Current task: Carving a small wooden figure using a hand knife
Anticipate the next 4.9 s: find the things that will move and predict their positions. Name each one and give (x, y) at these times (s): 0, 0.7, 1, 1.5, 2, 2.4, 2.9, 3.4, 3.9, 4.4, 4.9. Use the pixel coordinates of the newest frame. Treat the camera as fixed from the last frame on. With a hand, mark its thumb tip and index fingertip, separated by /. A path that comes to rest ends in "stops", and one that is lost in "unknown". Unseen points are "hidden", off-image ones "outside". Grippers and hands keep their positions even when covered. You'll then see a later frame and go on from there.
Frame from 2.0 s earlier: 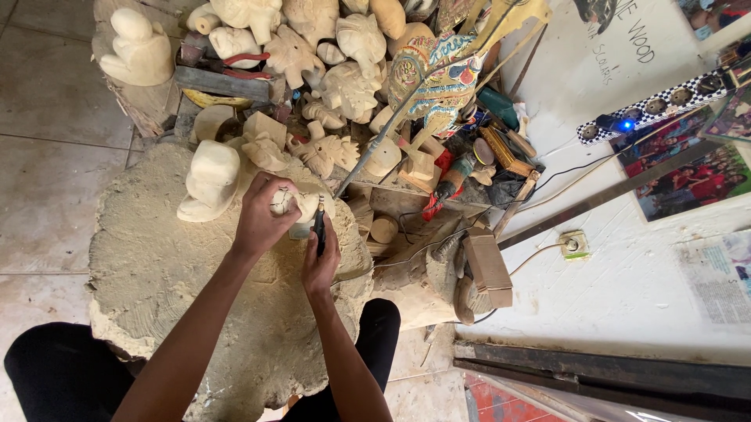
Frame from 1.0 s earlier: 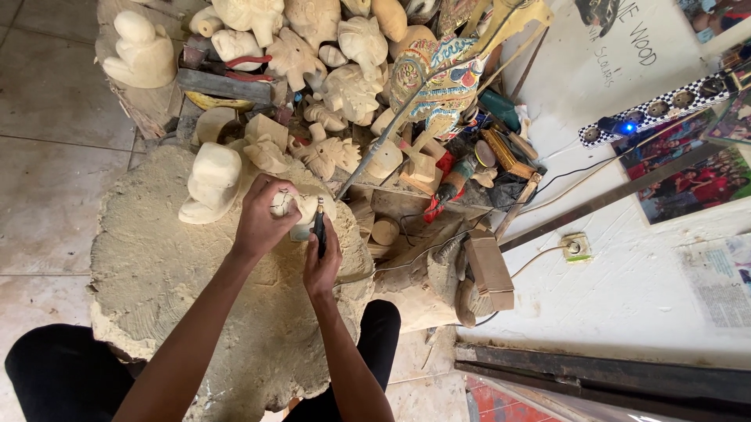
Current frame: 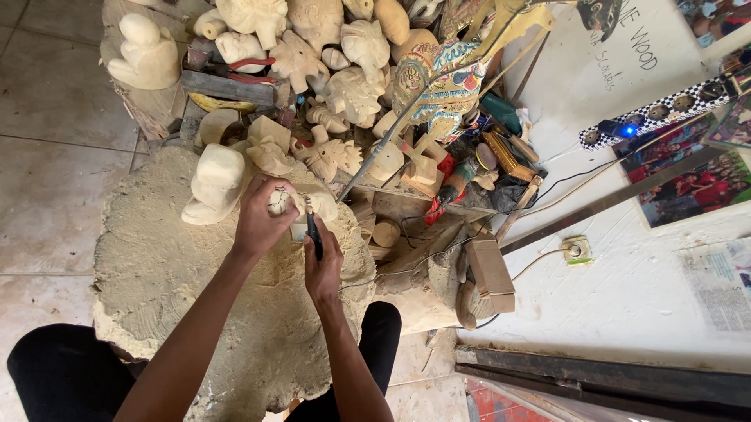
black-handled carving tool: (313, 232) (318, 230) (317, 230) (320, 224) (327, 222) (328, 223) (326, 224) (317, 229) (307, 236) stops
right hand: (309, 236)/(317, 216) (312, 233)/(317, 213) (313, 235)/(316, 216) (317, 231)/(313, 210) (324, 225)/(320, 201) (323, 229)/(320, 207) (320, 229)/(319, 207) (312, 235)/(309, 213) (303, 244)/(305, 223) stops

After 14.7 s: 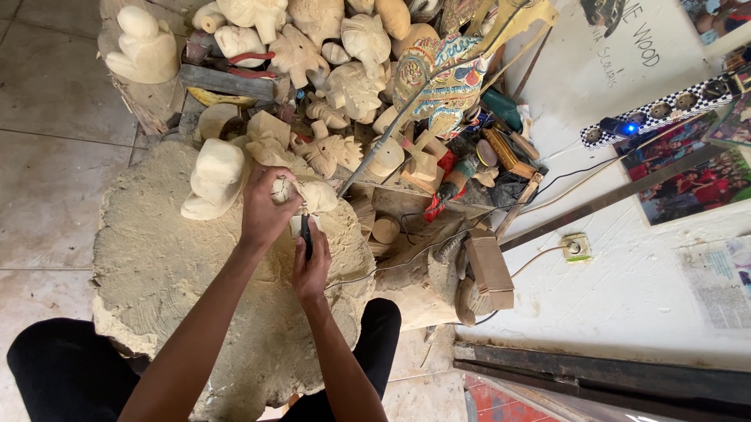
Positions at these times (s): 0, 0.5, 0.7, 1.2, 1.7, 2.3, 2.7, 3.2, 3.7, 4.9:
left hand: (293, 194)/(291, 177) (290, 199)/(289, 178) (289, 201)/(287, 180) (288, 197)/(287, 181) (290, 196)/(291, 180) (290, 196)/(289, 180) (291, 196)/(285, 174) (294, 198)/(281, 182) (293, 201)/(279, 186) (292, 204)/(278, 190)

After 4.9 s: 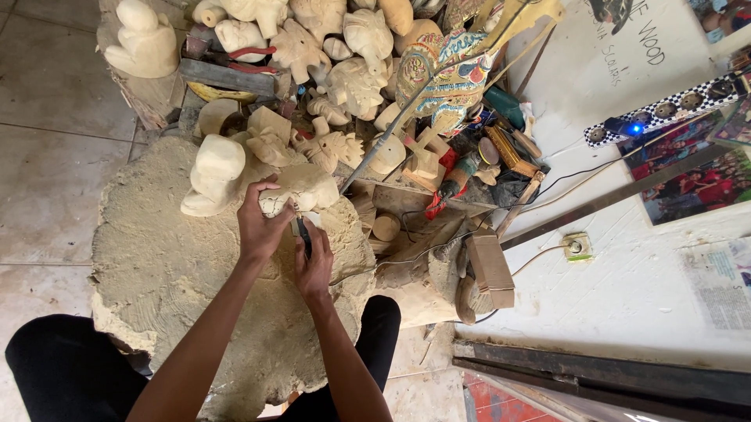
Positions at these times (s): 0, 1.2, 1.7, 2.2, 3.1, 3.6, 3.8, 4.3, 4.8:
black-handled carving tool: (304, 236) (307, 234) (310, 232) (319, 230) (312, 232) stops
left hand: (292, 202)/(279, 188) (296, 201)/(283, 186) (294, 200)/(280, 186) (295, 207)/(281, 191) (283, 221)/(264, 202) (286, 231)/(268, 202) (287, 232)/(277, 194) (285, 233)/(287, 181) (298, 230)/(287, 179)
right hand: (301, 239)/(302, 221) (303, 240)/(306, 222) (306, 237)/(311, 220) (315, 234)/(322, 216) (310, 235)/(314, 216) stops

